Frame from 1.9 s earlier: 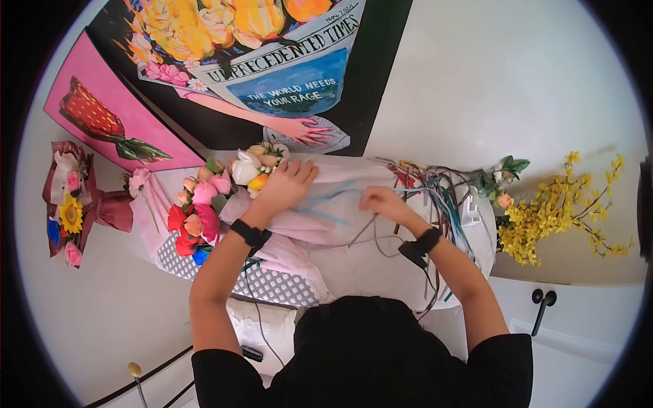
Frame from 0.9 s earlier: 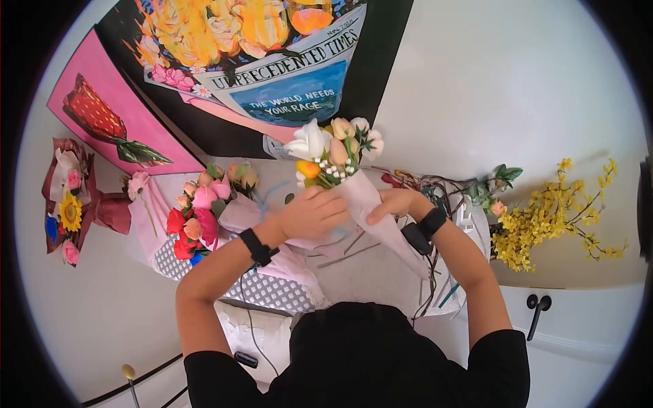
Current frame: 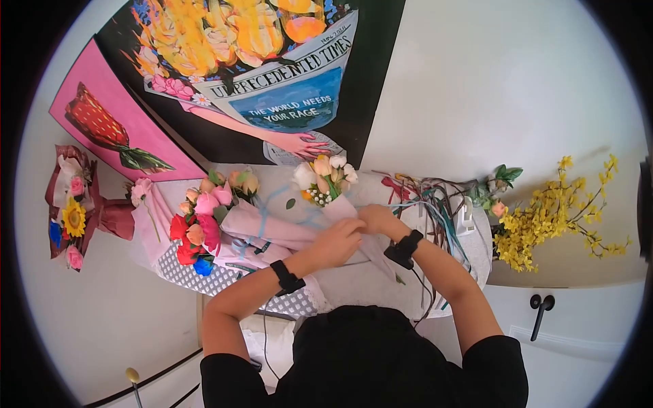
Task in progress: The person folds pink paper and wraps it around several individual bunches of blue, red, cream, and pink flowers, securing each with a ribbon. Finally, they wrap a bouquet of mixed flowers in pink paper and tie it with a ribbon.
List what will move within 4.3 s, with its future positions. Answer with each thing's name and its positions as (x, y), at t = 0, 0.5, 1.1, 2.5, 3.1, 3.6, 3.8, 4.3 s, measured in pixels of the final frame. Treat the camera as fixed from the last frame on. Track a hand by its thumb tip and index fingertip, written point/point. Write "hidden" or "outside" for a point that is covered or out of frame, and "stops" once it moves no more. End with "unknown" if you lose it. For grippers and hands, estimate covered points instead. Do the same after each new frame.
pink wrapping paper cone: (359, 234) (341, 219) stops
thin grey ribbon: (362, 226) (368, 224) (377, 221) (364, 218) (356, 223) (369, 221) (355, 222) (352, 219)
left hand: (360, 243)/(356, 240) (360, 215)/(363, 221) (368, 221)/(370, 225) (354, 203)/(359, 215) (345, 213)/(339, 220) (368, 217)/(356, 220) (378, 193)/(370, 204) (316, 203)/(317, 197)
right hand: (356, 233)/(362, 224) (371, 226)/(382, 226) (397, 216)/(397, 216) (363, 224)/(365, 224) (354, 224)/(356, 225) (351, 234)/(349, 230) (351, 232)/(350, 230) (350, 229)/(353, 234)

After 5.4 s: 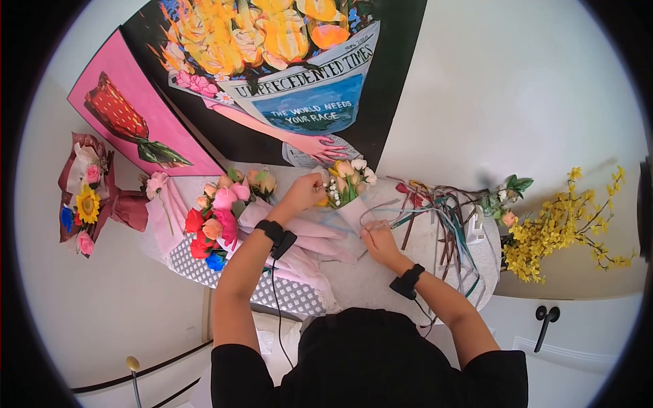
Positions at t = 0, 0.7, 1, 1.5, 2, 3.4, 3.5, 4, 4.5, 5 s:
left hand: (323, 191)/(319, 187) (334, 198)/(330, 189) (329, 189)/(326, 186) (347, 200)/(352, 196) (365, 232)/(361, 228) (364, 228)/(368, 225) (362, 225)/(363, 222) (343, 253)/(342, 249) (359, 237)/(356, 237) (364, 245)/(359, 242)
right hand: (363, 233)/(366, 237) (363, 233)/(366, 237) (364, 233)/(366, 237) (364, 231)/(366, 237) (367, 224)/(367, 234) (372, 234)/(376, 231) (372, 232)/(378, 230) (378, 229)/(382, 227) (383, 226)/(390, 230) (388, 223)/(391, 220)

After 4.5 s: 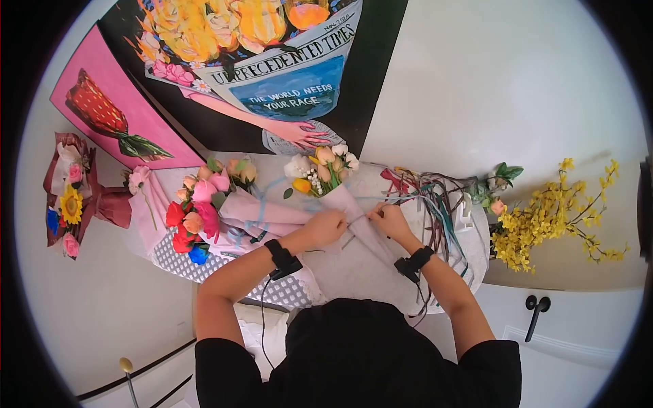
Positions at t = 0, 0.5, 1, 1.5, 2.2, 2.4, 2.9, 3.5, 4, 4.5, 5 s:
left hand: (343, 226)/(340, 225) (348, 234)/(343, 231) (342, 232)/(341, 229) (347, 236)/(347, 229) (343, 234)/(342, 232) (345, 225)/(349, 228) (354, 224)/(361, 215) (349, 225)/(349, 220) (344, 224)/(342, 219) (337, 229)/(337, 227) (342, 224)/(340, 224)
right hand: (367, 214)/(375, 218) (373, 211)/(376, 207) (375, 220)/(374, 220) (377, 215)/(380, 213) (357, 221)/(361, 229) (357, 222)/(361, 229) (359, 220)/(364, 227) (362, 222)/(365, 225) (366, 217)/(370, 216) (367, 214)/(367, 211) (364, 208)/(368, 211)

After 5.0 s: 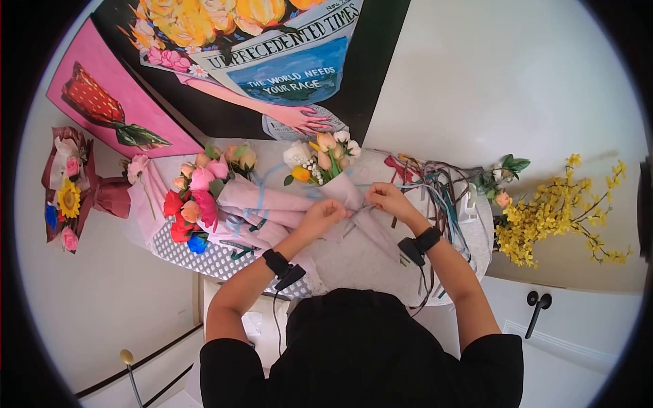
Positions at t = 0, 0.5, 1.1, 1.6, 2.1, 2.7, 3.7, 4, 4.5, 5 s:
bunch of white, peach and yellow flowers: (321, 158) (321, 158) (321, 158) (321, 158) (310, 164) (284, 122) (220, 104) (203, 187) (213, 175) (224, 180)
pink wrapping paper cone: (359, 212) (359, 212) (359, 212) (359, 212) (357, 211) (338, 186) (295, 199) (263, 211) (257, 199) (271, 201)
thin grey ribbon: (355, 212) (354, 213) (355, 210) (353, 210) (258, 218) stops
left hand: (343, 212)/(342, 213) (338, 216)/(336, 215) (350, 211)/(348, 213) (336, 202)/(329, 200) (343, 200)/(343, 196) (312, 158)/(322, 161) (242, 171)/(232, 156) (239, 202)/(245, 200) (181, 144)/(189, 147) (204, 161)/(210, 163)
right hand: (367, 196)/(371, 199) (363, 200)/(364, 201) (363, 190)/(363, 195) (375, 195)/(377, 190) (370, 222)/(372, 198) (373, 232)/(365, 232) (338, 240)/(321, 221) (321, 217)/(307, 193) (308, 213)/(304, 193) (302, 219)/(297, 191)

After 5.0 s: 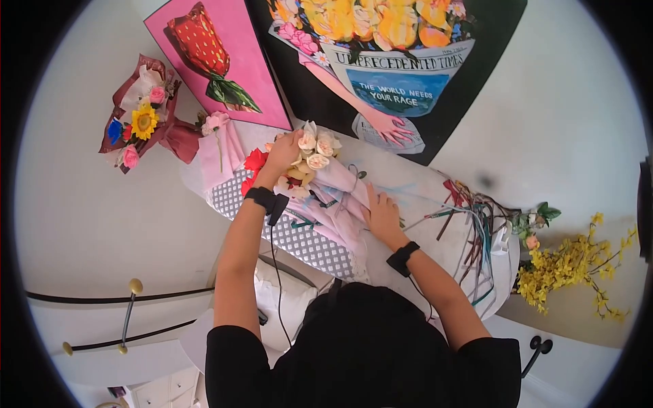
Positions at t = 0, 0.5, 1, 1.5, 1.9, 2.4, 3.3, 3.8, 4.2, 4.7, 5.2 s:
bunch of white, peach and yellow flowers: (312, 155) (312, 148) (309, 149) (306, 152) (303, 149) (305, 148) (305, 148) (303, 144) (371, 99) (385, 149) (365, 156)
pink wrapping paper cone: (349, 185) (362, 189) (360, 188) (355, 187) (356, 184) (351, 179) (351, 179) (346, 171) (397, 172) (411, 203) (401, 198)
thin grey ribbon: (354, 185) (354, 185) (354, 185) (354, 185) (354, 185) (354, 185) (354, 185) (354, 185) (354, 185) (431, 204) (429, 202)
left hand: (302, 133)/(303, 138) (350, 188)/(357, 171) (328, 189)/(344, 169) (327, 212)/(344, 196) (337, 199)/(343, 189) (360, 201)/(364, 190) (372, 187)/(372, 177) (354, 185)/(359, 178) (370, 181)/(369, 165) (413, 188)/(412, 180) (404, 185)/(400, 179)
right hand: (367, 210)/(372, 184) (386, 215)/(386, 193) (376, 230)/(375, 208) (353, 252)/(359, 223) (371, 234)/(374, 209) (395, 223)/(396, 215) (396, 213)/(396, 209) (358, 189)/(360, 168) (400, 178)/(385, 181) (442, 208)/(439, 203) (426, 215)/(430, 224)

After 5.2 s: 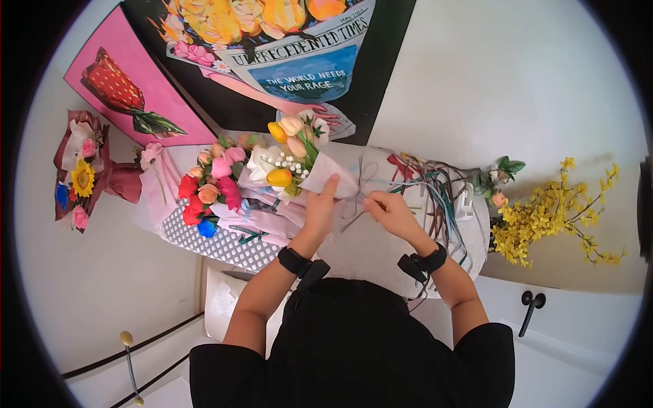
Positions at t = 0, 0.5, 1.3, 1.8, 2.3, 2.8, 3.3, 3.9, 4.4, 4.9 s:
bunch of white, peach and yellow flowers: (289, 155) (273, 159) (281, 150) (247, 152) (298, 141) (310, 151) (309, 142) (290, 139) (276, 132) (294, 147)
pink wrapping paper cone: (344, 186) (333, 178) (332, 176) (312, 179) (356, 184) (363, 200) (374, 203) (360, 189) (377, 197) (429, 183)
thin grey ribbon: (360, 194) (344, 184) (351, 207) (444, 177) hidden hidden hidden hidden hidden hidden
left hand: (336, 177)/(332, 170) (320, 174)/(315, 167) (322, 171)/(320, 166) (291, 170)/(286, 164) (340, 177)/(338, 166) (322, 169)/(342, 157) (329, 155)/(336, 150) (318, 141)/(313, 131) (296, 138)/(301, 133) (313, 142)/(316, 143)
right hand: (366, 203)/(374, 211) (436, 146)/(424, 161) (354, 197)/(348, 188) (461, 173)/(455, 162) (389, 187)/(397, 163) (375, 191)/(354, 217) (382, 212)/(373, 221) (380, 216)/(388, 178) (384, 215)/(380, 186) (451, 207)/(456, 180)

